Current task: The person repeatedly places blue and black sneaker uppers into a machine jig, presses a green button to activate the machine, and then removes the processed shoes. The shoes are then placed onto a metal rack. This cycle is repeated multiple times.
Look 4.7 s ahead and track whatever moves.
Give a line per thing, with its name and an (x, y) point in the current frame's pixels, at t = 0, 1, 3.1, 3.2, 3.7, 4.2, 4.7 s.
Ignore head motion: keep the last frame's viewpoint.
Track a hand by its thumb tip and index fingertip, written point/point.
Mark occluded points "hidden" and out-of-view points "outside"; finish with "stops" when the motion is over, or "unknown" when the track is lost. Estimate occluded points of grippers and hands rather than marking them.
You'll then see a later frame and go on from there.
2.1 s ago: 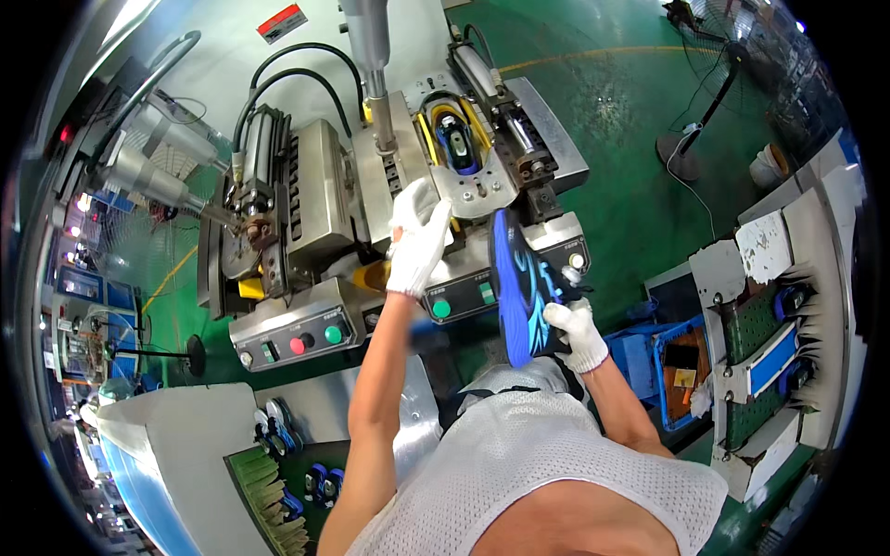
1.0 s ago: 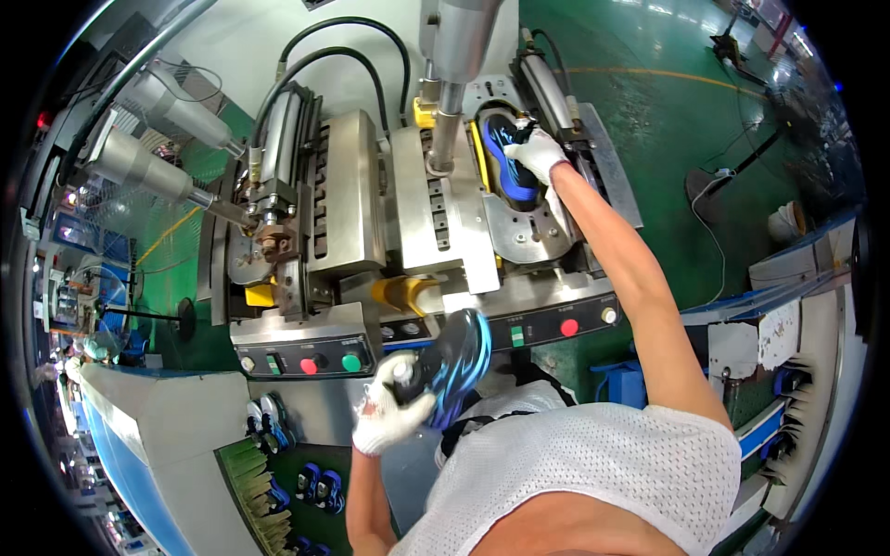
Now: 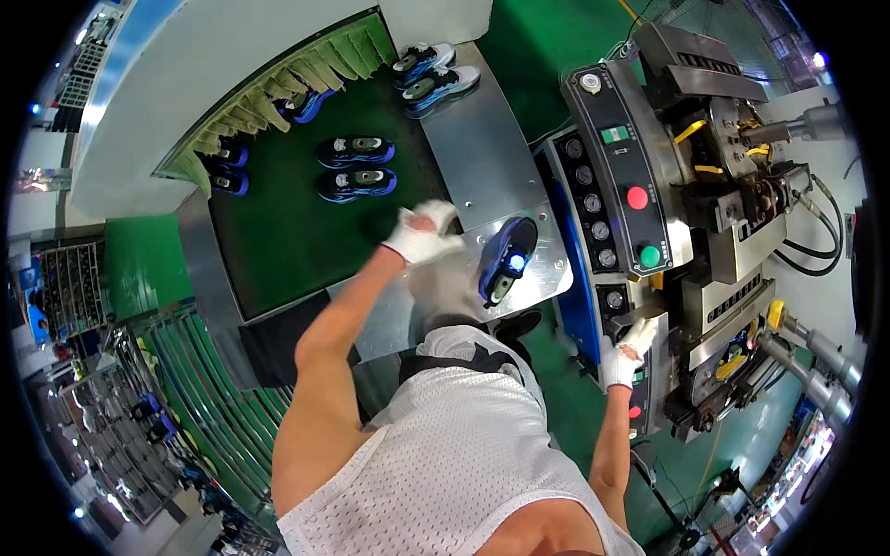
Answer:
black and blue sneaker: (355, 183) (459, 257) (724, 295) (729, 280) (709, 158) (699, 139) (717, 142)
black and blue sneaker: hidden hidden (748, 143) (747, 143) (483, 199) (434, 246) (441, 246)
left hand: (461, 243)/(452, 209) (460, 282)/(472, 259) (735, 136)/(737, 99) (729, 135)/(732, 95) (465, 215)/(446, 179) (443, 275)/(405, 254) (456, 276)/(430, 256)
right hand: (609, 339)/(645, 318) (469, 291)/(481, 253) (712, 322)/(707, 306) (719, 307)/(713, 292) (715, 143)/(719, 145) (696, 126)/(694, 131) (612, 236)/(638, 207)

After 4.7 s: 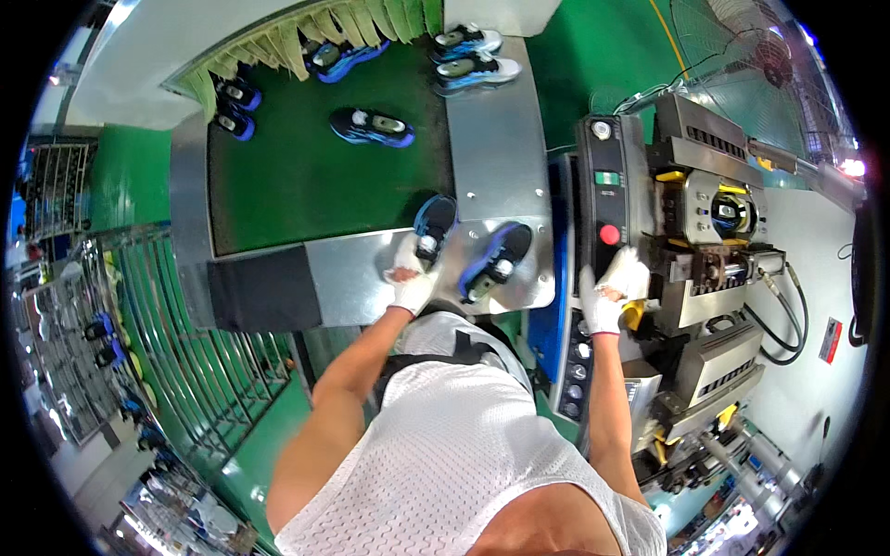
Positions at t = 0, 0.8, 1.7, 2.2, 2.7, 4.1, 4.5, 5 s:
black and blue sneaker: (495, 261) (505, 288) outside outside stops
black and blue sneaker: (708, 448) (708, 448) (708, 448) (708, 448) (708, 448) (708, 448) (708, 448) (688, 393)
black and blue sneaker: (432, 231) (484, 252) outside outside stops
black and blue sneaker: (371, 128) (371, 128) (371, 128) (371, 128) (371, 128) (440, 246) (610, 453) (572, 497)
left hand: (439, 265)/(418, 237) (460, 272)/(455, 235) outside (470, 523)/(476, 520) (390, 186)/(383, 181) (425, 269)/(427, 255) (632, 440)/(664, 437) (679, 395)/(692, 376)
right hand: (604, 267)/(637, 247) (501, 298)/(511, 298) outside outside (505, 390)/(514, 382) (447, 299)/(468, 275) (575, 449)/(584, 434) (547, 505)/(550, 487)

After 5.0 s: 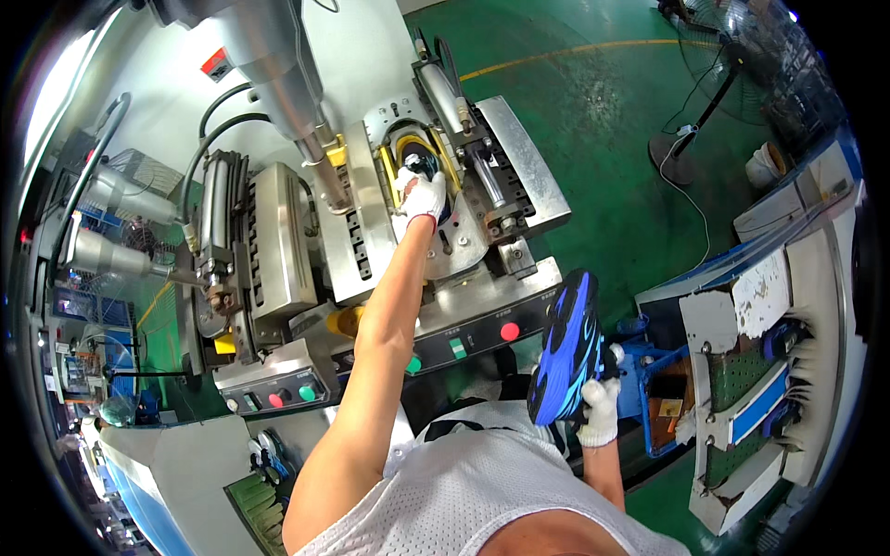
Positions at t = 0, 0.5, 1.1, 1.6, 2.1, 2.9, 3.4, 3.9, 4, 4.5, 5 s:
black and blue sneaker: (421, 174) (402, 203) (363, 476) (371, 433) (373, 442) stops
black and blue sneaker: hidden hidden hidden hidden hidden (198, 291) (198, 291) (198, 291) (198, 291) (239, 258) (208, 283)
black and blue sneaker: (570, 347) (499, 249) (428, 175) (425, 145) (425, 145) (425, 145) (425, 145) (425, 145) (425, 145) (425, 145) hidden
black and blue sneaker: (334, 509) (334, 509) (334, 509) (334, 509) (339, 506) (326, 476) (339, 384) (334, 382) (336, 378) (368, 368) (318, 345)
left hand: (437, 176)/(409, 173) (390, 224)/(360, 208) (372, 484)/(353, 483) (395, 432)/(374, 435) (339, 505)/(335, 510) (287, 466)/(263, 458) (299, 418)/(283, 406) (268, 402)/(250, 390) (254, 380)/(237, 367) (259, 271)/(235, 262) (213, 282)/(195, 280)
right hand: (583, 384)/(579, 357) (515, 280)/(525, 260) (418, 169)/(436, 158) (408, 319)/(396, 278) (440, 401)/(423, 365) (347, 472)/(350, 443) (362, 401)/(357, 385) (353, 401)/(346, 385) (357, 401)/(352, 385) (396, 415)/(389, 397) (333, 374)/(336, 359)

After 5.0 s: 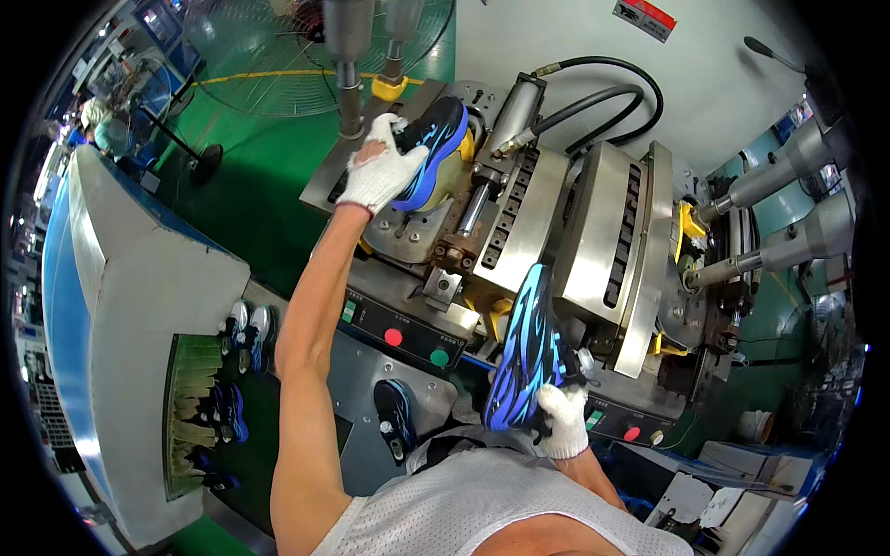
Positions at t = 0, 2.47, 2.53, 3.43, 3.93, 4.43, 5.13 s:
black and blue sneaker: (395, 418) (488, 462) (521, 481) outside stops
black and blue sneaker: (430, 153) (453, 440) (493, 457) (698, 537) stops
black and blue sneaker: (221, 480) (221, 480) (221, 480) (221, 480) (221, 480) (221, 480) (264, 485)
left hand: (420, 153)/(390, 124) (452, 452)/(432, 423) (470, 466)/(455, 431) (684, 544)/(697, 527) (402, 423)/(391, 417) (288, 477)/(270, 478) (262, 491)/(259, 491)
right hand: (535, 391)/(530, 371) (489, 477)/(512, 460) (517, 496)/(539, 480) outside (568, 473)/(576, 458) (501, 452)/(505, 435) (444, 457)/(444, 436)

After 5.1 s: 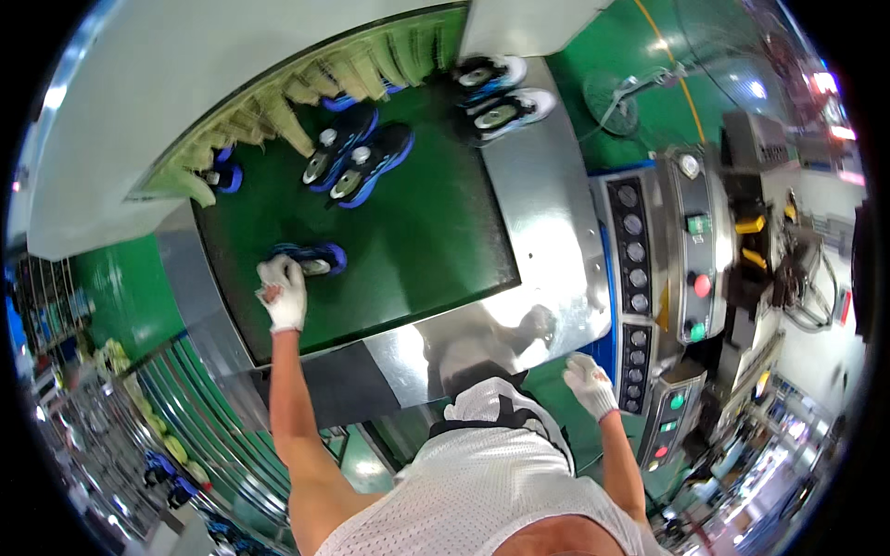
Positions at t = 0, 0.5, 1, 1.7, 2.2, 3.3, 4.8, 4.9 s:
black and blue sneaker: hidden (735, 379) (735, 379) (739, 398) (585, 359) (565, 311) stops
black and blue sneaker: (306, 260) (680, 383) (669, 471) (701, 449) (716, 356) hidden (766, 410) (766, 410)
black and blue sneaker: (371, 165) (371, 165) (371, 165) (371, 165) (371, 165) (379, 177) (714, 390) (716, 390)
left hand: (293, 265)/(286, 261) (657, 412)/(670, 403) (724, 398)/(733, 378) (741, 396)/(751, 368) (573, 364)/(579, 336) (388, 170)/(369, 146) (719, 315)/(715, 308) (721, 310)/(718, 302)
right hand: (565, 377)/(575, 358) (636, 399)/(651, 382) (647, 477)/(648, 469) (689, 457)/(689, 451) (723, 351)/(717, 358) (598, 410)/(626, 396) (700, 412)/(702, 381) (701, 414)/(704, 381)

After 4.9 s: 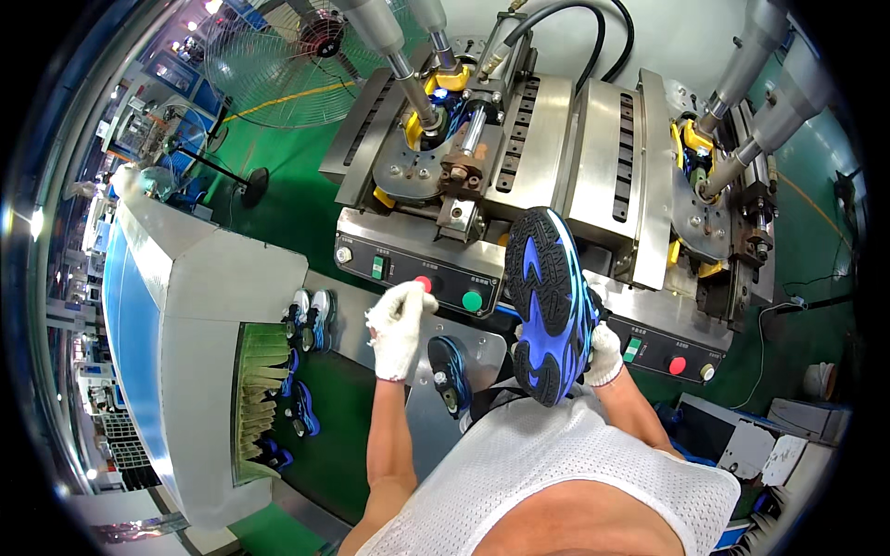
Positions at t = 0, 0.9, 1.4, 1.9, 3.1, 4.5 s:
black and blue sneaker: (449, 375) (449, 375) (449, 375) (449, 375) (449, 375) (684, 550)
black and blue sneaker: (444, 111) (456, 120) (400, 149) (373, 377) (413, 397) (720, 507)
black and blue sneaker: (549, 306) (565, 288) (512, 230) (487, 132) (434, 148) hidden
left hand: (417, 290)/(420, 284) (463, 138)/(440, 122) (408, 168)/(377, 152) (393, 397)/(372, 393) (449, 403)/(426, 399) (696, 505)/(715, 473)
right hand: (580, 335)/(549, 307) (581, 335)/(580, 296) (534, 253)/(531, 240) (465, 124)/(474, 115) (495, 310)/(482, 277) (664, 551)/(658, 550)

